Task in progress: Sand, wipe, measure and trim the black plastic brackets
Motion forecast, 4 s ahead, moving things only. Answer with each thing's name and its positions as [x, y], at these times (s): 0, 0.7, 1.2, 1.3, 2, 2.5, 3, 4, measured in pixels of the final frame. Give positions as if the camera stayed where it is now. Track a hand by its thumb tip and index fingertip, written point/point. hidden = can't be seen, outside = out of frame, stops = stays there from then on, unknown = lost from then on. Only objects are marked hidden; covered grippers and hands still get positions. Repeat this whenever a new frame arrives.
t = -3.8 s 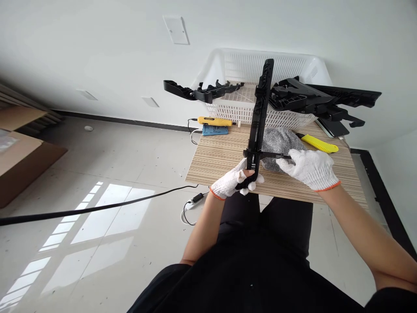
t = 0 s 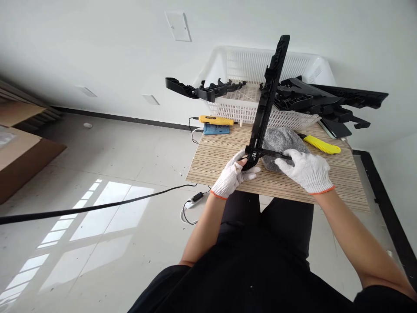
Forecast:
long black plastic bracket: [266, 101] [268, 101] [267, 102] [267, 101] [267, 104] [266, 107] stops
black caliper: [276, 155] [281, 145] [280, 143] [280, 144] [280, 142] [280, 140] [280, 141] [280, 136]
right hand: [277, 160]/[288, 155] [280, 150]/[296, 157] [284, 147]/[296, 153] [283, 146]/[297, 155] [279, 147]/[297, 153] [284, 144]/[296, 149] [282, 146]/[297, 154] [288, 133]/[298, 148]

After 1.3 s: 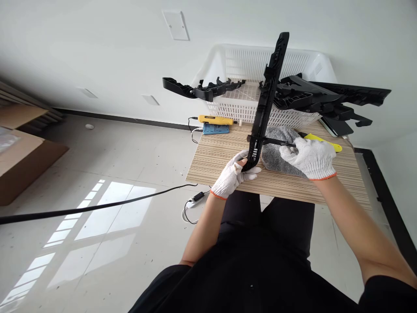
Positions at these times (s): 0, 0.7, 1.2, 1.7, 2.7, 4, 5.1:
long black plastic bracket: [267, 100] [266, 103] [265, 106] [265, 107] [265, 108] [264, 111] [262, 127]
black caliper: [280, 143] [280, 141] [280, 139] [280, 140] [280, 135] [284, 129] [332, 171]
right hand: [283, 146]/[297, 154] [279, 146]/[297, 152] [284, 143]/[296, 148] [282, 145]/[297, 153] [288, 132]/[298, 147] [288, 133]/[299, 138] [328, 188]/[334, 173]

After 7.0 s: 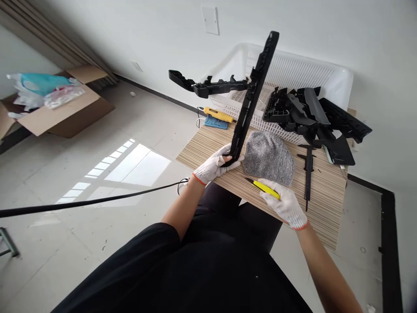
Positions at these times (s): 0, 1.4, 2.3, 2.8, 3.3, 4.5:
long black plastic bracket: [251, 99] [243, 113] [236, 109] [242, 110] [242, 109] [246, 111]
yellow utility knife: [265, 188] [252, 170] hidden hidden [258, 178] [252, 183]
left hand: [234, 158]/[237, 145] [226, 145]/[235, 147] [233, 150]/[239, 146] [236, 154]/[239, 154] [236, 155]/[243, 155] [237, 155]/[243, 156]
right hand: [261, 192]/[257, 183] [249, 172]/[252, 166] unknown

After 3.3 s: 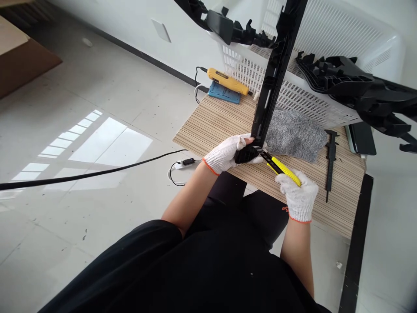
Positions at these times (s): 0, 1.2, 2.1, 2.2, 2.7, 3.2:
yellow utility knife: [281, 168] [274, 173] [294, 162] [291, 162] [282, 168] [287, 166]
left hand: [256, 139]/[264, 139] [258, 139]/[264, 141] [259, 156]/[269, 133] [256, 158]/[267, 131] [253, 128]/[264, 133] [256, 141]/[265, 131]
right hand: [274, 175]/[275, 171] [271, 177]/[274, 171] [291, 168]/[290, 168] [288, 170]/[288, 170] [278, 174]/[279, 168] [281, 173]/[282, 170]

